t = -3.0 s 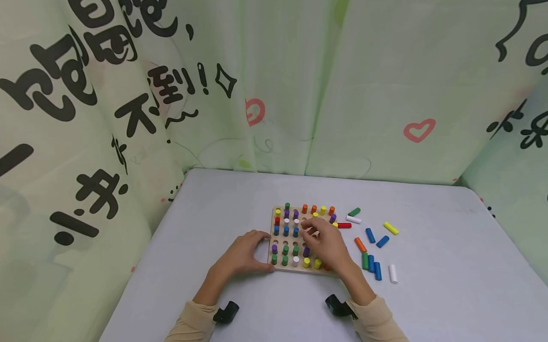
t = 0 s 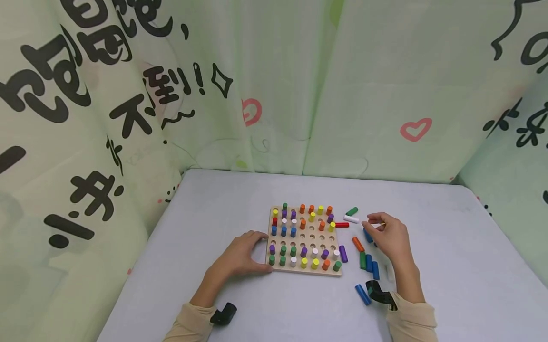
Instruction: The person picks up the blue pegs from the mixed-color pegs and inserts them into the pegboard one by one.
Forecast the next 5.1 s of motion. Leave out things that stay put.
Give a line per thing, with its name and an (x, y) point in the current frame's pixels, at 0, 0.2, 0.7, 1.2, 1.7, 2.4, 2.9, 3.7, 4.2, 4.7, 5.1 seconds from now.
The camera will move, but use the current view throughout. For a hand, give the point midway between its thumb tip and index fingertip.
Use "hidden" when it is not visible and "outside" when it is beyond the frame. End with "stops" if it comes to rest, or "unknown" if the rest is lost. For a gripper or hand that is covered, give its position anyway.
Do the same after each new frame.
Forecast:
blue peg: (367, 236) (367, 236) (367, 234) (368, 234) (367, 233) (365, 227) (357, 222) (341, 222) (329, 226) (320, 230) (314, 232)
right hand: (371, 220) (371, 224) (372, 231) (372, 234) (372, 234) (369, 226) (361, 221) (347, 222) (335, 226) (326, 229) (320, 232)

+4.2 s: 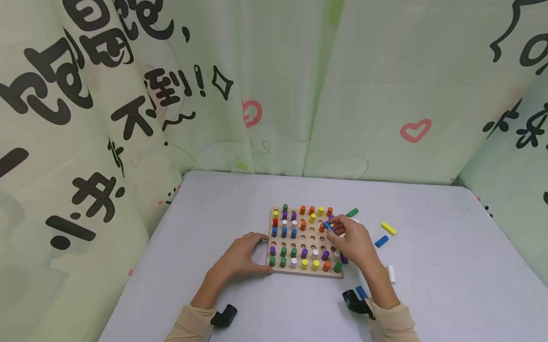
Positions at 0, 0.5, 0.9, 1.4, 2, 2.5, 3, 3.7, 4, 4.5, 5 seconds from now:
blue peg: (330, 227) (321, 231) (315, 233) (310, 234) (307, 236) (303, 233) stops
right hand: (335, 227) (326, 231) (320, 233) (316, 233) (311, 233) (309, 229) (313, 229) (324, 233) (331, 236) (339, 239) (354, 239)

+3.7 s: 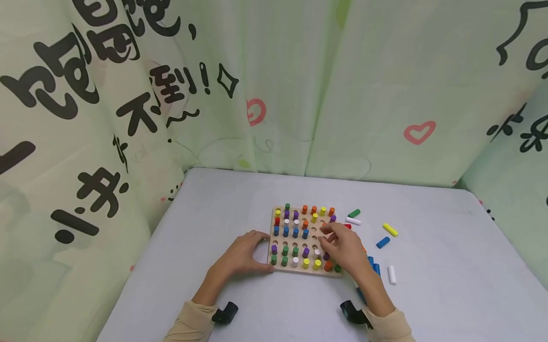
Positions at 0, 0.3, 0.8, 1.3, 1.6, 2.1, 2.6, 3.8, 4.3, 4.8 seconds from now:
right hand: (326, 233) (333, 236) (341, 239) (356, 239) (363, 238) (372, 238) (380, 239) (385, 243) stops

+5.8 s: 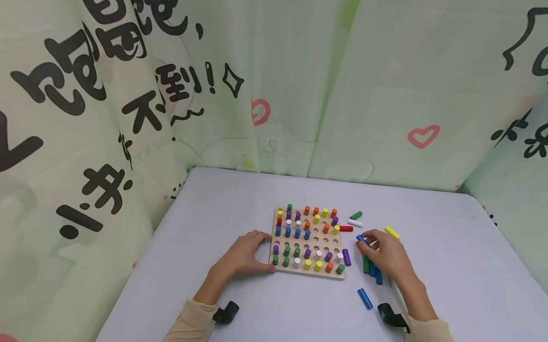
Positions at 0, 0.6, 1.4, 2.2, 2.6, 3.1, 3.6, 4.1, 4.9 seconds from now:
blue peg: (362, 240) (353, 239) (341, 239) (331, 239) (324, 238) (321, 238) (318, 235) stops
right hand: (366, 240) (357, 239) (346, 237) (335, 238) (329, 238) (326, 236) (324, 231) (327, 234) (334, 241)

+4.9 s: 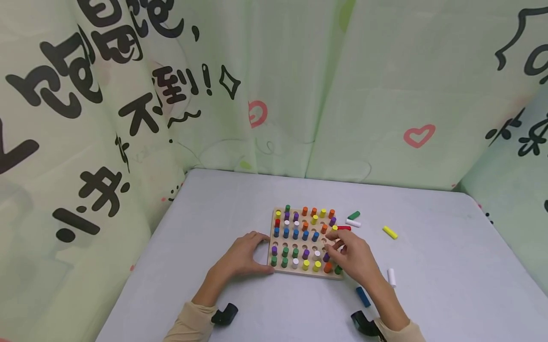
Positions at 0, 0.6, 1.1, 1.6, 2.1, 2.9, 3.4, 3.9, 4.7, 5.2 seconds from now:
right hand: (332, 241) (338, 248) (342, 253) (350, 255) (360, 258) (378, 266) (380, 271) (382, 271) (386, 268) (381, 262)

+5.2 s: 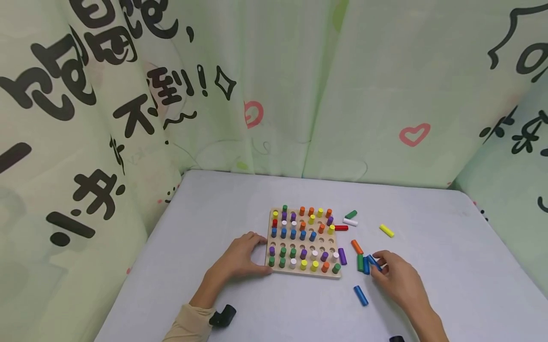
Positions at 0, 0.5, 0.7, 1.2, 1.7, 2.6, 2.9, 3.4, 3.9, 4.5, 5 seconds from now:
blue peg: (374, 263) (363, 254) (358, 253) (349, 250) (341, 251) (331, 242) (330, 241) (326, 241) (325, 237) stops
right hand: (378, 261) (367, 253) (362, 252) (353, 250) (345, 249) (336, 241) (334, 241) (333, 239) (331, 234) stops

